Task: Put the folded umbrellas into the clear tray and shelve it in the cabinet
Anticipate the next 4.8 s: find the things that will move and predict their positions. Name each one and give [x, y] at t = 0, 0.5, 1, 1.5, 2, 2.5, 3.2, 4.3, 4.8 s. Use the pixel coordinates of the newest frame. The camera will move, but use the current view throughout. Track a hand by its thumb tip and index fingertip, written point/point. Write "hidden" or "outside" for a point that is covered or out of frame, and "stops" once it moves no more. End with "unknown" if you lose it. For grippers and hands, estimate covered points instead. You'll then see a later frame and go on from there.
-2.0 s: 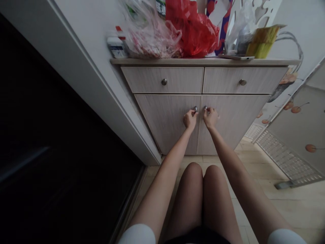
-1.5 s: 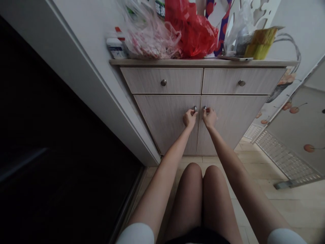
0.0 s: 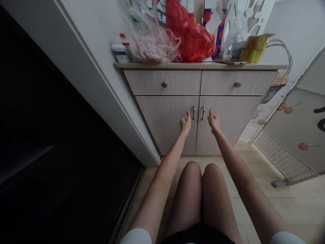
left wooden cabinet door: [170, 125] [171, 127] [163, 135] [146, 147] [127, 149] [121, 144] stops
right wooden cabinet door: [224, 125] [226, 127] [237, 132] [256, 145] [277, 149] [276, 144] stops
clear plastic tray: hidden hidden [207, 111] [207, 111] [207, 111] [207, 111] [207, 111] [206, 147] [204, 152]
left hand: [189, 111]/[191, 122] [193, 116]/[196, 120] [163, 146]/[173, 146] [114, 170]/[136, 162] [71, 176]/[102, 151] [110, 172]/[113, 157] [193, 112]/[195, 114] [186, 157]/[188, 158] [186, 154]/[183, 148]
right hand: [211, 109]/[209, 118] [206, 114]/[204, 121] [245, 140]/[232, 147] [302, 163]/[276, 163] outside/[307, 144] [300, 151]/[281, 140] [220, 114]/[220, 113] [229, 157]/[228, 159] [227, 162]/[226, 165]

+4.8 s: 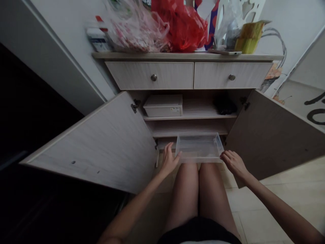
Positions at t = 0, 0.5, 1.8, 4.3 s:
black folded umbrella with strap: [223, 105] [223, 105] [201, 138] [190, 139]
navy patterned folded umbrella: hidden hidden [223, 105] [202, 140]
right hand: [222, 157]/[221, 160] [221, 115]/[222, 113] [217, 138]/[217, 135] [220, 142]/[217, 139]

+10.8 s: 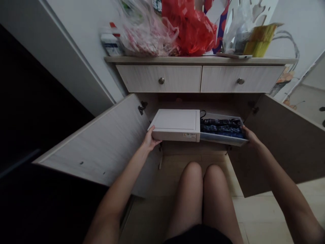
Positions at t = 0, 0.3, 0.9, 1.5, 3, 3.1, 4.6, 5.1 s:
white plastic drawer case: [176, 125] [181, 127] [191, 126] [198, 118] [198, 108] [198, 105] stops
left hand: [155, 126]/[155, 127] [159, 128]/[159, 129] [171, 128]/[172, 130] [186, 126]/[182, 123] [194, 120]/[188, 111] [194, 117]/[188, 109] [184, 111]/[183, 107] unknown

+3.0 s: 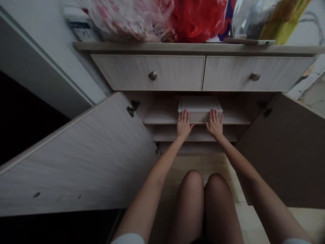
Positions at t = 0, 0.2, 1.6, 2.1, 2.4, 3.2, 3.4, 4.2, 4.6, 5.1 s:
left wooden cabinet door: [91, 159] [91, 159] [91, 159] [91, 159] [94, 161] [160, 140] [165, 134] [166, 127] stops
right wooden cabinet door: [287, 152] [287, 152] [287, 152] [287, 152] [278, 149] [245, 137] [239, 134] [235, 127] stops
left hand: [195, 122]/[188, 112] [194, 119]/[188, 109] [183, 112]/[182, 107] unknown
right hand: [206, 122]/[210, 111] [205, 119]/[209, 108] [213, 108]/[214, 104] unknown

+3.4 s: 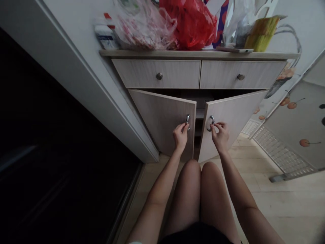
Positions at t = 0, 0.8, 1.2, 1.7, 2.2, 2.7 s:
left hand: [187, 124]/[188, 125] [193, 112]/[193, 112] [194, 110]/[194, 110] [192, 110]/[191, 107] [184, 117]/[186, 109] [190, 112]/[191, 109]
right hand: [212, 125]/[212, 126] [204, 111]/[204, 113] [203, 109]/[203, 110] [202, 109]/[206, 106] [212, 120]/[210, 107] [208, 112]/[206, 110]

